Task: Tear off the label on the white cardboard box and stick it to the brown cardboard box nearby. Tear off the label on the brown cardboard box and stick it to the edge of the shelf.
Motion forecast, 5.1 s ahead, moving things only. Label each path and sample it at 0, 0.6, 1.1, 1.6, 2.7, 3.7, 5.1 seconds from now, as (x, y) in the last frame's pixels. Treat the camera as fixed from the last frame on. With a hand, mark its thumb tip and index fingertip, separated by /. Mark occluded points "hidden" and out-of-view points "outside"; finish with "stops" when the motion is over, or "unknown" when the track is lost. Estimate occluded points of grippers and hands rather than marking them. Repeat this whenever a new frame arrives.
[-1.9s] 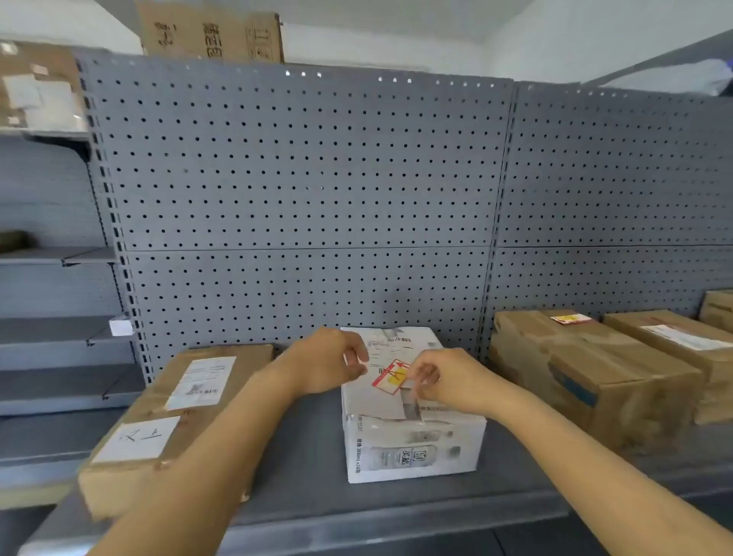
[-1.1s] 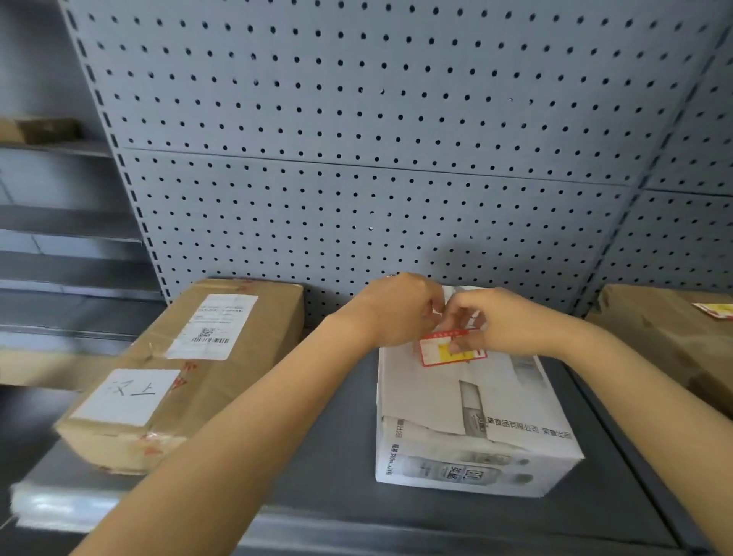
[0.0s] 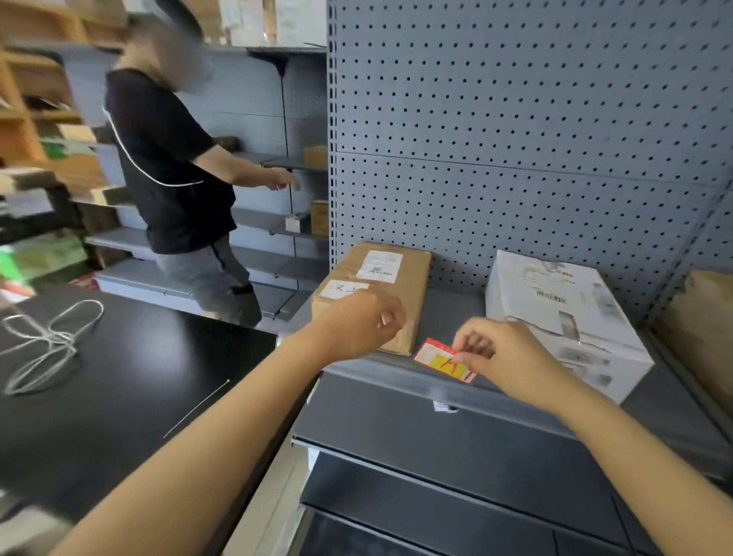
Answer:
red and yellow label marked A: (444, 360) (373, 342) (363, 336) (357, 354) (389, 359) stops
left hand: (398, 320)/(404, 325) (335, 348)/(348, 353) (332, 362)/(352, 361) (332, 368)/(355, 359) (641, 385)/(660, 376) outside outside
right hand: (455, 361)/(455, 355) (389, 348)/(383, 341) (378, 342)/(372, 336) (366, 354)/(365, 350) (679, 418)/(680, 401) outside outside

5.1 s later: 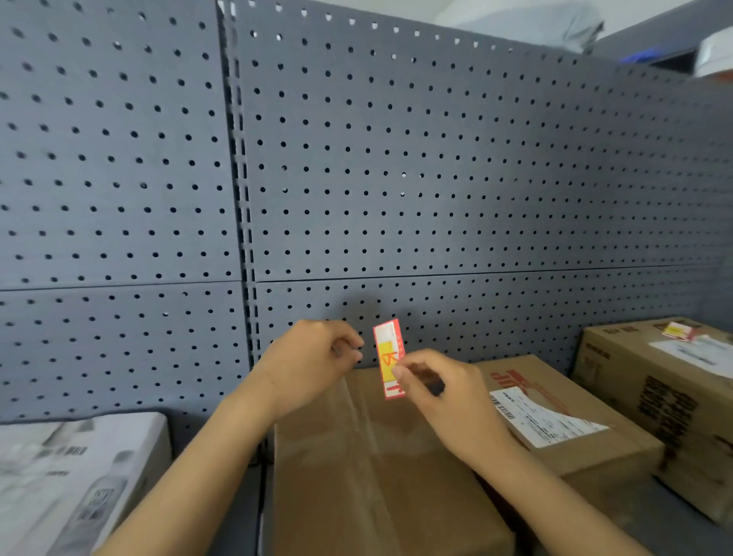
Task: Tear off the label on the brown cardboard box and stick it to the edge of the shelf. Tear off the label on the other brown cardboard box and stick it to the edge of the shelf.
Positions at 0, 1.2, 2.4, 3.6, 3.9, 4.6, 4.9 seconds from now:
red and yellow label marked B: (391, 359) outside outside outside outside outside outside
right hand: (396, 372)/(394, 371) outside outside outside outside outside (550, 545)/(529, 535)

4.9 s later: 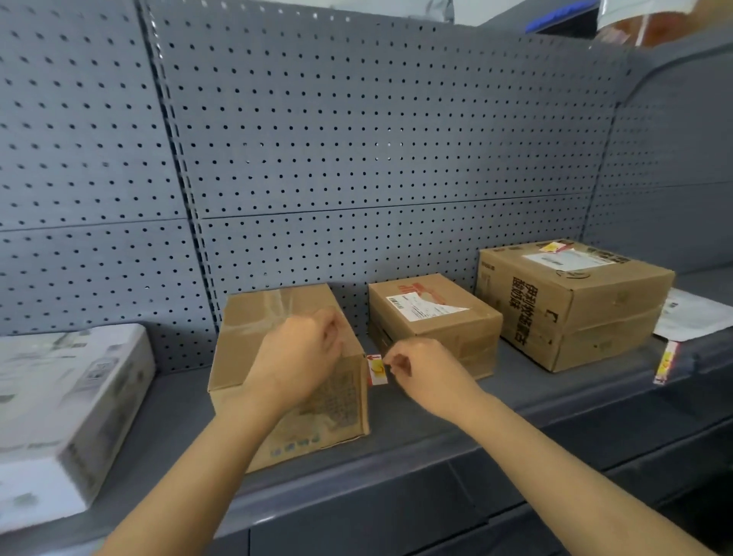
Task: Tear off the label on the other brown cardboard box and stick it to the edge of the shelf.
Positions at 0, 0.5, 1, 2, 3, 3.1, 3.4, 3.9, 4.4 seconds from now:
red and yellow label marked C: (376, 369) (373, 363) (396, 415) (398, 414) (321, 489) (319, 481) (305, 473) (297, 486) (300, 488)
left hand: (336, 333)/(344, 325) (345, 301)/(350, 297) (349, 301)/(353, 298) (325, 323)/(331, 316) outside/(273, 531) outside/(272, 529) outside/(281, 529) (249, 538)/(278, 500) (252, 534)/(278, 505)
right hand: (394, 365)/(383, 363) (378, 385)/(373, 388) (398, 405)/(382, 401) (420, 402)/(402, 401) (338, 487)/(336, 483) (337, 479)/(330, 476) (326, 471)/(317, 465) (309, 479)/(303, 479) (320, 477)/(316, 475)

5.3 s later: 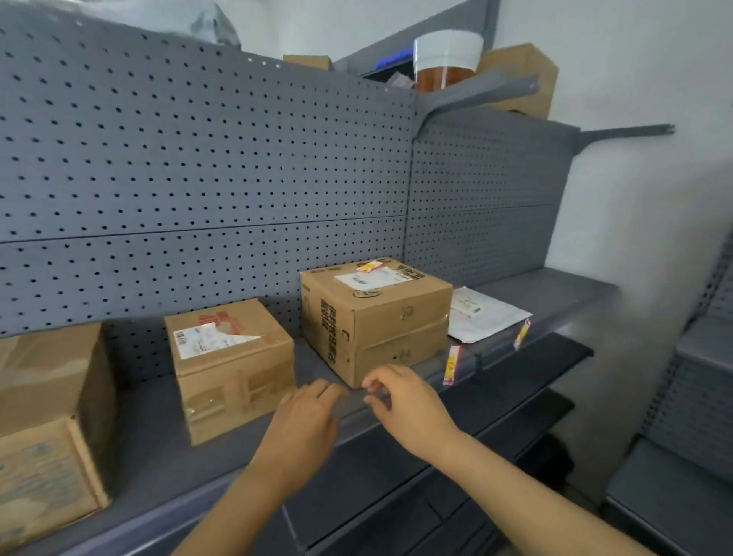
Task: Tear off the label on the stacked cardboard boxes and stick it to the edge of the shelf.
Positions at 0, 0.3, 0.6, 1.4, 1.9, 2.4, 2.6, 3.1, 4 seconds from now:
red and yellow label marked D: (452, 365) (452, 365) (453, 362) (445, 371) (438, 350) (335, 395) (277, 427) (257, 447) (260, 438)
left hand: (330, 421)/(345, 399) (397, 391)/(408, 375) (432, 360)/(440, 346) (439, 352)/(444, 344) (424, 347)/(426, 342) (307, 394)/(308, 392) (247, 434)/(250, 427) (220, 494)/(238, 466) (227, 549)/(239, 503)
right hand: (367, 395)/(363, 386) (430, 380)/(428, 373) (461, 359)/(457, 355) (456, 360)/(455, 355) (449, 339)/(444, 337) (342, 381)/(332, 379) (288, 412)/(273, 409) (269, 434)/(249, 432) (273, 429)/(255, 422)

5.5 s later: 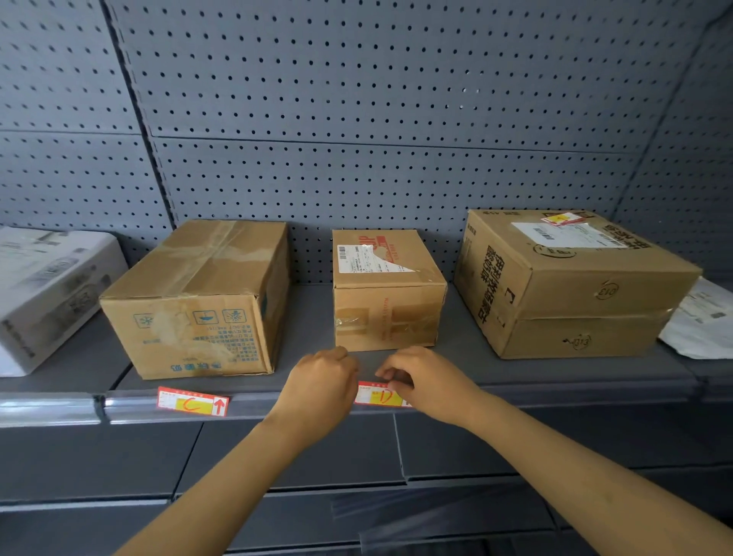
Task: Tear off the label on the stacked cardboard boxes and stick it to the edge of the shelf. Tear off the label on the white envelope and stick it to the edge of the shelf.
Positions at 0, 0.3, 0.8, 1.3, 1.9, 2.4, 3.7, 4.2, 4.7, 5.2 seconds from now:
red and yellow label marked D: (381, 395) (357, 393) stops
red and yellow label marked E: outside outside outside outside outside outside (626, 384) (630, 380) (612, 371) (588, 376)
left hand: (349, 372)/(351, 378) (444, 365)/(440, 373) (703, 393)/(694, 399) outside outside outside (591, 391)/(587, 389) (579, 396)/(581, 376) (572, 397)/(577, 374) (576, 415)/(588, 394)
right hand: (393, 379)/(379, 373) (477, 385)/(465, 378) outside outside outside outside (637, 380)/(628, 376) (643, 376)/(635, 374) (627, 366)/(619, 364) (605, 374)/(596, 370)

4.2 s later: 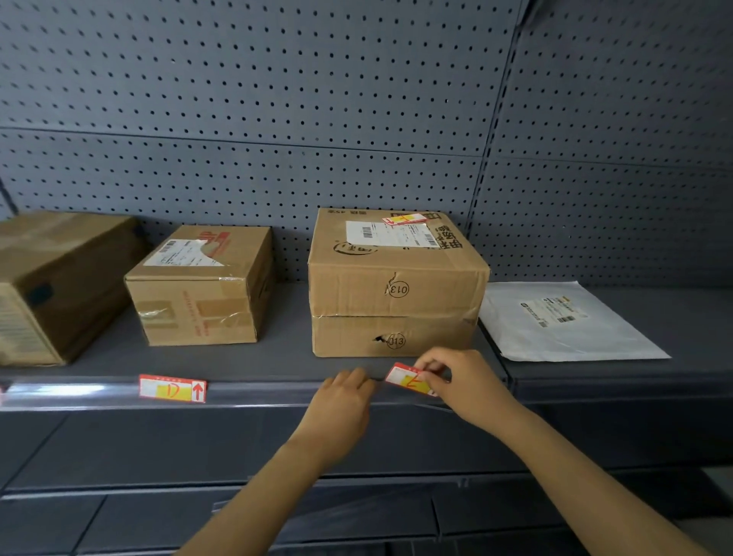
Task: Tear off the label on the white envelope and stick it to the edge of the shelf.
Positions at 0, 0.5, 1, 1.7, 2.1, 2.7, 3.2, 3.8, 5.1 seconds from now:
red and yellow label marked E: (413, 379) (404, 370) (389, 376) (383, 380) stops
red and yellow label marked F: (404, 219) (404, 219) (404, 219) (404, 219) (404, 219) (394, 218) (417, 216) (536, 241) (598, 367)
left hand: (366, 395)/(379, 375) (365, 396)/(379, 374) (360, 414)/(380, 394) (359, 369)/(367, 364) (377, 215)/(386, 213) (373, 194)/(378, 199) (381, 193)/(381, 204) (488, 220)/(484, 230) (566, 435)/(576, 415)
right hand: (423, 375)/(414, 373) (415, 366)/(406, 364) (400, 373)/(392, 369) (398, 337)/(387, 332) (415, 241)/(404, 235) (401, 212)/(395, 214) (424, 201)/(418, 207) (544, 245)/(554, 236) (613, 364)/(607, 356)

